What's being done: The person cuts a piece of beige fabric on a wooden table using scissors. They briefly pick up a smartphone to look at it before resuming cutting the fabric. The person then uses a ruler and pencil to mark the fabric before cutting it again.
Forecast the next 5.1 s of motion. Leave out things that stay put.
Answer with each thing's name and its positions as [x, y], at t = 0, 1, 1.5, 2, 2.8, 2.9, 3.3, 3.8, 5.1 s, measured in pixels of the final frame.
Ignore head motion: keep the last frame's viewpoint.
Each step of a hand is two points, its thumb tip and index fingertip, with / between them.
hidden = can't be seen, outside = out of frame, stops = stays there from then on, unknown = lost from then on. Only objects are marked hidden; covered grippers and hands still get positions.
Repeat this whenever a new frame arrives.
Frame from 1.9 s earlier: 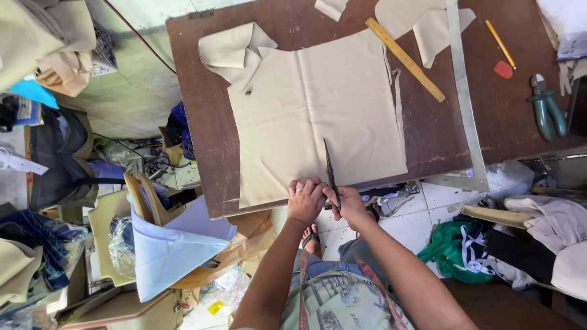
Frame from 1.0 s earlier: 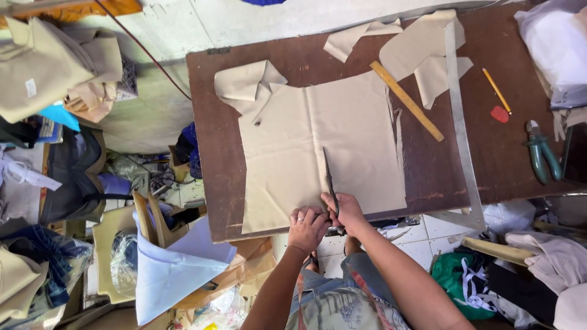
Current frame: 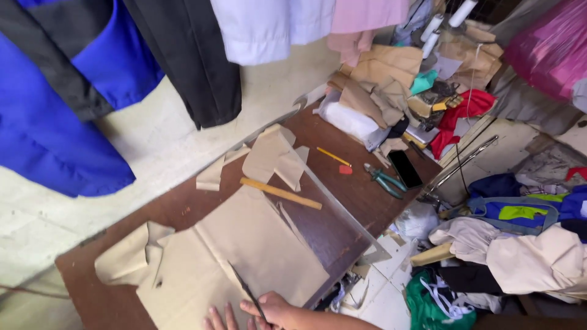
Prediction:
black scissors: [248, 293] [239, 278] [231, 269] [223, 257] [216, 240] [216, 237] [291, 233] [332, 267] [284, 282]
large irregular beige fabric: [220, 275] [228, 279] [228, 277] [225, 281] [204, 297] [200, 304] [166, 268] [197, 182] [197, 182]
rectangular beige fabric piece: hidden hidden hidden hidden [261, 239] [261, 239] [261, 239] [260, 240] [198, 300]
right hand: [239, 300]/[256, 314] [234, 293]/[249, 304] [228, 282]/[243, 295] [219, 268]/[235, 282] [212, 249]/[228, 261] [212, 246]/[227, 258] [292, 255]/[309, 250] [326, 281]/[337, 281] [287, 299]/[304, 301]

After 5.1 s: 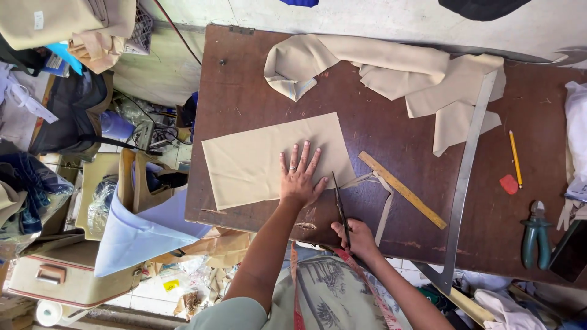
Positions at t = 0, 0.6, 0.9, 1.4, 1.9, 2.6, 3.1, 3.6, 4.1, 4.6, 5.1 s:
black scissors: [340, 209] [336, 194] [333, 183] [330, 168] [328, 155] [395, 168] [376, 249] [349, 243] [345, 237] [344, 221] [345, 207]
rectangular beige fabric piece: [275, 161] [272, 160] [270, 160] [270, 159] [271, 156] [279, 169] [344, 149] stops
beige offcut strip with frayed tail: [382, 183] [382, 183] [382, 183] [382, 183] [382, 183] [407, 152] [424, 168] stops
left hand: [327, 180]/[320, 149] [328, 180]/[320, 148] [328, 181]/[320, 148] [327, 182]/[319, 147] [325, 183]/[319, 147] [345, 156]/[321, 133] [318, 185]/[313, 164] [335, 216]/[336, 205] [335, 215]/[334, 209] stops
right hand: [332, 223]/[340, 237] [326, 209]/[335, 223] [324, 197]/[333, 214] [320, 180]/[328, 197] [318, 168]/[325, 184] [379, 170]/[383, 187] [367, 274]/[382, 286] [340, 256]/[346, 270] [333, 248]/[341, 264] [334, 235]/[341, 253] [335, 220]/[339, 238]

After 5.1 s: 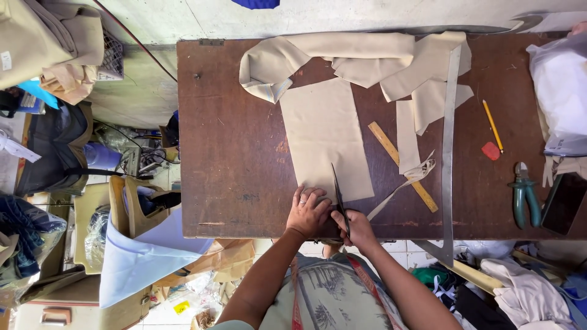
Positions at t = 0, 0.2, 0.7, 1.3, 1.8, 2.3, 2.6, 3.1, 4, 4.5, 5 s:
black scissors: [339, 198] [338, 194] [336, 181] [331, 161] [328, 143] [324, 125] [323, 121] [331, 114] [395, 119] stops
rectangular beige fabric piece: [326, 142] [326, 142] [325, 142] [324, 143] [325, 142] [323, 143] [322, 144] [323, 144] [330, 150] [343, 146] [322, 121]
left hand: [331, 207]/[329, 202] [330, 208]/[329, 202] [330, 207]/[330, 200] [331, 206]/[329, 200] [331, 205]/[330, 199] [331, 204]/[329, 199] [332, 204]/[329, 199] [330, 206]/[326, 195] [333, 170]/[327, 163] [353, 192]/[327, 187] [330, 157]/[319, 137]
right hand: [332, 211]/[339, 228] [332, 210]/[339, 225] [328, 193]/[336, 209] [325, 172]/[331, 190] [322, 155]/[332, 174] [318, 137]/[328, 157] [316, 133]/[327, 150] [325, 129]/[340, 144] [311, 114]/[304, 112] [340, 105]/[349, 92] [325, 98]/[325, 89]

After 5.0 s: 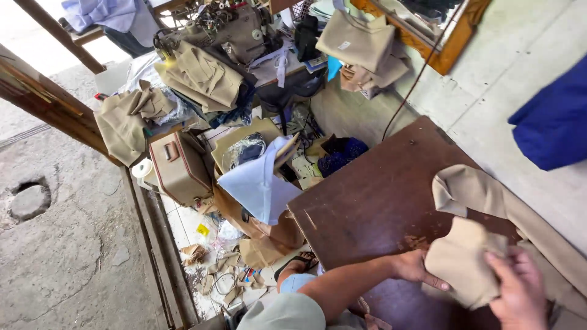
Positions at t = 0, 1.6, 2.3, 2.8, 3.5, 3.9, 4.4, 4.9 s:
large irregular beige fabric: [509, 209] [509, 209] [530, 226] [495, 282] [426, 239] [516, 199] [420, 231] [420, 223]
rectangular beige fabric piece: [463, 261] [212, 74] hidden hidden hidden hidden hidden hidden
left hand: [446, 290]/[447, 267] [231, 87]/[217, 82] [463, 190]/[453, 186] [392, 248]/[407, 269] [350, 117]/[362, 106] [385, 80]/[390, 73] [338, 132]/[342, 131] [419, 92]/[427, 88]
right hand: [492, 253]/[498, 247] outside outside [417, 272]/[415, 263] [540, 305]/[539, 315] outside outside/[466, 317] [508, 301]/[518, 299]

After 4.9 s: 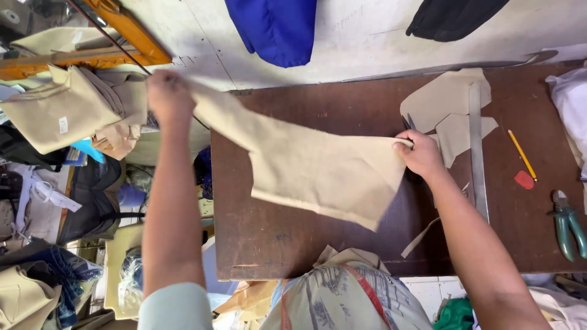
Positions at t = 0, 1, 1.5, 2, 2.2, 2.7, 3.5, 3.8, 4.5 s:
wooden ruler: [460, 223] [452, 216] [449, 203] [412, 192] [393, 187] [338, 206] [336, 210] stops
yellow pencil: [522, 155] [522, 155] [522, 155] [522, 155] [522, 155] [522, 155] [521, 144] [558, 146] [387, 169]
large irregular beige fabric: [307, 167] [321, 164] stops
left hand: [180, 88]/[180, 79] [310, 201]/[304, 183] [316, 224]/[307, 204] [328, 225]/[320, 210] [354, 229]/[327, 206] [350, 216]/[318, 198] [353, 216]/[319, 198] [351, 216]/[315, 199] [353, 215]/[313, 199]
right hand: [396, 144]/[398, 136] [450, 218]/[460, 212] [489, 246]/[491, 231] [551, 218]/[559, 199] [429, 225]/[432, 209] [445, 208]/[448, 200] [534, 165]/[535, 149] [548, 168]/[553, 161] [401, 184]/[396, 176]

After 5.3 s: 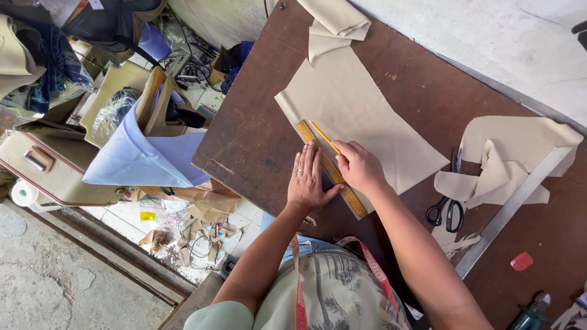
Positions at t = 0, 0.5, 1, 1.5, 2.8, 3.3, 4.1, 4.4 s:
black scissors: [450, 199] [450, 199] [450, 199] [450, 199] [397, 248] [386, 237] [377, 225] [368, 213]
wooden ruler: [331, 170] [332, 170] [331, 168] [331, 169] [373, 163] stops
yellow pencil: [326, 138] [318, 131] [363, 199] [406, 215] [445, 148] stops
large irregular beige fabric: [353, 115] [353, 115] [353, 115] [353, 115] [355, 131] [356, 130] [350, 130] [349, 130]
left hand: [345, 189]/[320, 150] [347, 189]/[322, 149] [346, 189]/[319, 148] [346, 184]/[319, 146] [356, 236]/[366, 217] stops
right hand: [339, 157]/[332, 144] [337, 150]/[328, 139] [385, 224]/[371, 208] [428, 252]/[419, 231] [396, 265]/[410, 273] [383, 252]/[398, 258] [373, 240]/[389, 251] [367, 228]/[381, 241]

